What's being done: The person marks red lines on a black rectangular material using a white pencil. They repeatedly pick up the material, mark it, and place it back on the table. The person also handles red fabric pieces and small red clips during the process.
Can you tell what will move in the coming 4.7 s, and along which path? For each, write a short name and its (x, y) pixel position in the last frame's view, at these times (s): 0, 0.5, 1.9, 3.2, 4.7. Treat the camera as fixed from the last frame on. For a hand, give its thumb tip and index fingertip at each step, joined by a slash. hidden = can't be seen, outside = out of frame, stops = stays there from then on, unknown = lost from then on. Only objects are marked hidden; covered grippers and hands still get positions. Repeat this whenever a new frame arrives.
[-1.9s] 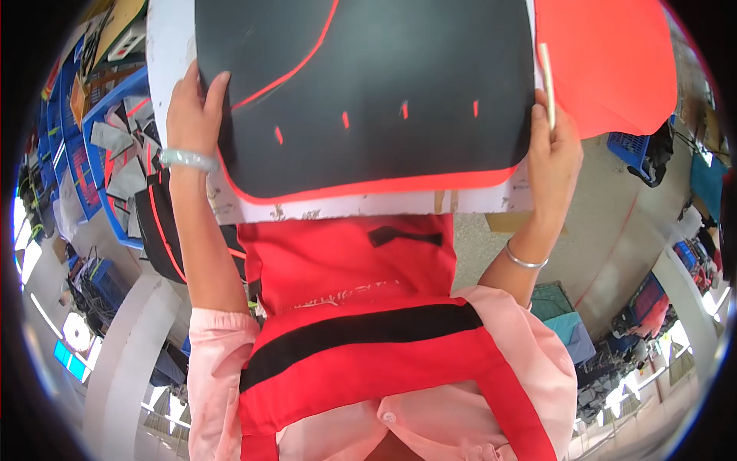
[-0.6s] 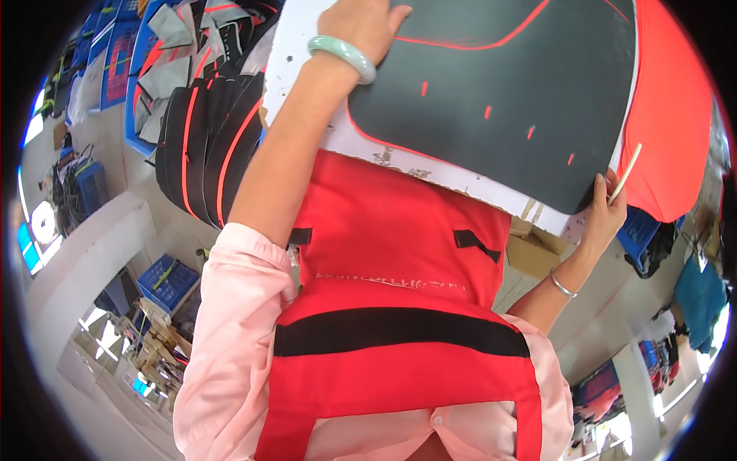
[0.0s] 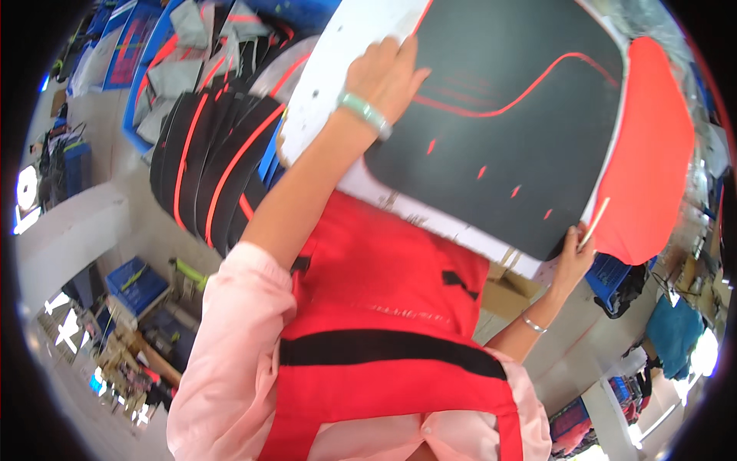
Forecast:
black slotted template: (507, 109) (516, 97) (505, 139) (497, 135) (508, 120)
white pencil: (594, 224) (589, 224) (553, 247) (574, 252) (466, 206)
left hand: (422, 74)/(414, 43) (416, 79)/(421, 57) unknown
right hand: (573, 229)/(580, 224) (570, 231)/(577, 224) (542, 259)/(557, 242) (556, 215)/(554, 213) (445, 168)/(450, 156)

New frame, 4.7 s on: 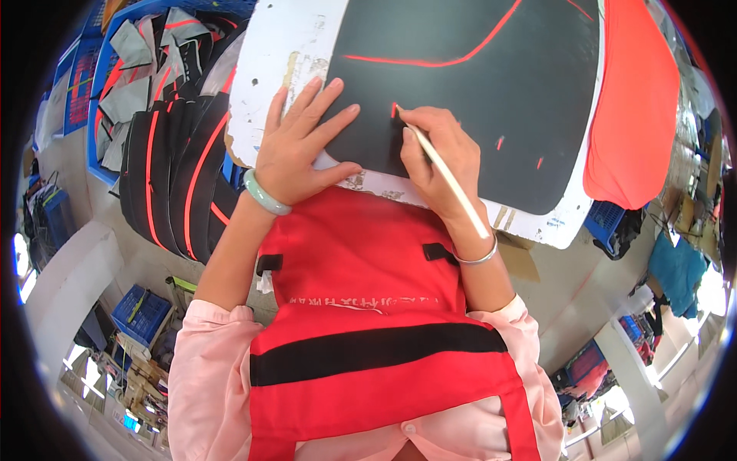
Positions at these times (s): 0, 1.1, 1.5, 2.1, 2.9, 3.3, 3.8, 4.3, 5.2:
black slotted template: (478, 69) (494, 55) (480, 45) (441, 34) (448, 27) (448, 55) (482, 92) (463, 109) (471, 86)
white pencil: (444, 172) (587, 136) (574, 120) (577, 85) (673, 156) (667, 150) (595, 156) (579, 151) (577, 156)
red fabric piece: hidden hidden (597, 94) (604, 79) (602, 114) (624, 178) stops
left hand: (349, 166)/(355, 109) (354, 126)/(345, 81) (331, 37)/(337, 20) (285, 58)/(292, 46) (313, 76)/(288, 34) (321, 60)/(299, 16) (348, 40)/outside (355, 52)/(333, 9) (330, 127)/(326, 73)
right hand: (413, 133)/(416, 119) (578, 163)/(582, 146) (574, 152)/(576, 141) (577, 108)/(578, 114) (667, 161)/(666, 166) (649, 165)/(648, 155) (578, 168)/(576, 165) (573, 169)/(574, 168) (569, 170)/(576, 167)

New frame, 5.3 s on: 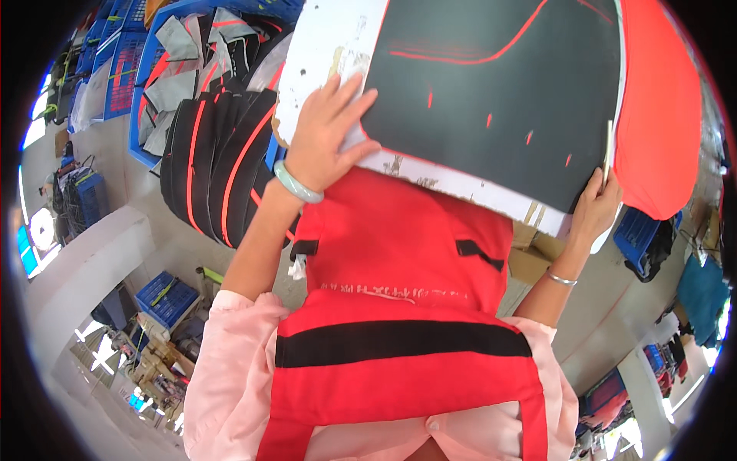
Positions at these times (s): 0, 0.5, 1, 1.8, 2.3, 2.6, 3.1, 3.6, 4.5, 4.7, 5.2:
black slotted template: (497, 75) (507, 48) (503, 65) (506, 76) (505, 76) (504, 79) (505, 90) (505, 94) (500, 82) stops
white pencil: (608, 153) (615, 131) (617, 126) (610, 136) (611, 146) (627, 156) (603, 195) (586, 195) (557, 189) (537, 173) (534, 177)
left hand: (374, 142)/(374, 94) (382, 155)/(381, 112) (375, 150)/(377, 109) (364, 143)/(369, 103) (365, 142)/(367, 101) (364, 143)/(368, 102) (399, 152)/(400, 113) (408, 158)/(416, 122) (621, 359)/outside (615, 376)/outside (491, 303)/(487, 293)
right hand: (599, 170)/(606, 169) (608, 144)/(613, 143) (607, 140)/(610, 139) (602, 157)/(600, 155) (603, 157)/(601, 153) (622, 161)/(613, 155) (584, 166)/(575, 166) (567, 164)/(562, 161) (530, 151)/(529, 145) (507, 142)/(508, 137) (504, 145)/(505, 141)

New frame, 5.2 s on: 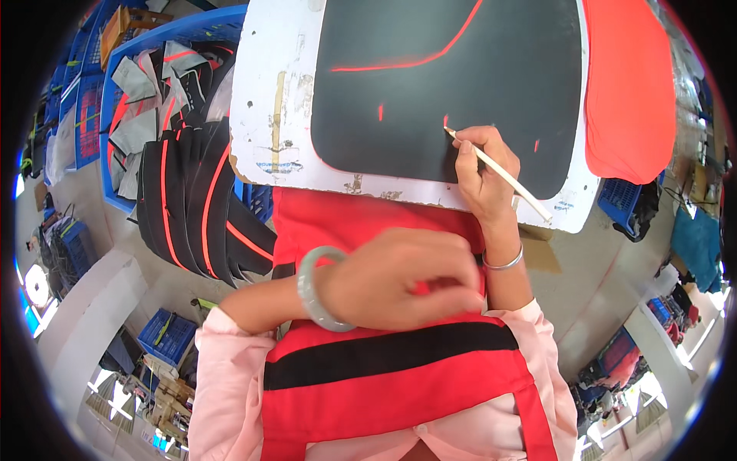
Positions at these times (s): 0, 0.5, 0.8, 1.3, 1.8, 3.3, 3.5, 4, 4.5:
black slotted template: (451, 78) (451, 78) (451, 78) (451, 78) (462, 34) (401, 38) (412, 44) (410, 66) (447, 82)
white pencil: (500, 172) (430, 165) (442, 162) (596, 113) (589, 103) (656, 52) (678, 104) (687, 113) (593, 132)
red fabric piece: hidden hidden hidden hidden hidden (585, 73) (593, 67) (620, 107) (632, 132)
left hand: (464, 317)/(460, 306) (457, 428)/(544, 409) (520, 434)/(592, 439) (281, 267)/(279, 261) (300, 62)/(308, 50) (285, 66)/(282, 43) (306, 66)/(289, 38) (320, 68)/(296, 34) (316, 97)/(301, 60)
right hand: (465, 143)/(464, 139) (398, 136)/(395, 128) (406, 133)/(403, 127) (577, 133)/(575, 117) (577, 118)/(578, 115) (650, 70)/(646, 76) (674, 112)/(671, 119) (673, 119)/(669, 116) (578, 147)/(574, 147)

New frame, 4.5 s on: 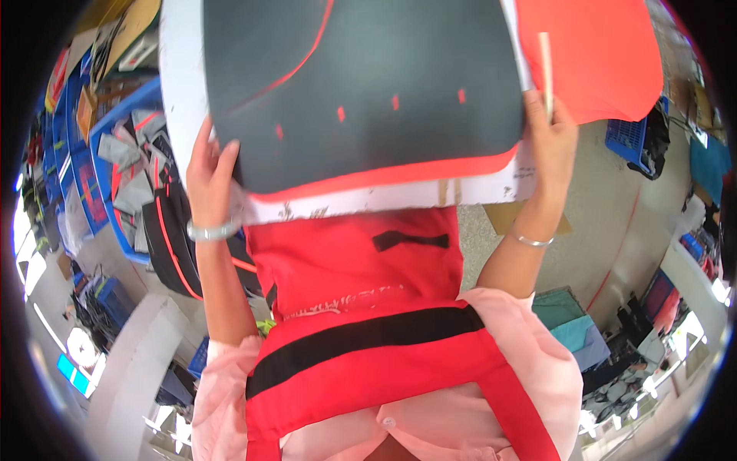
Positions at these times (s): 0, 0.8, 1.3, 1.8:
black slotted template: (363, 75) (366, 107) (367, 96) (359, 75)
white pencil: (547, 75) (525, 87) (522, 82) (529, 83)
left hand: (235, 145)/(216, 116) (244, 141)/(224, 114) (249, 139)/(226, 111) (257, 136)/(236, 112)
right hand: (531, 98)/(530, 98) (519, 111)/(530, 102) stops

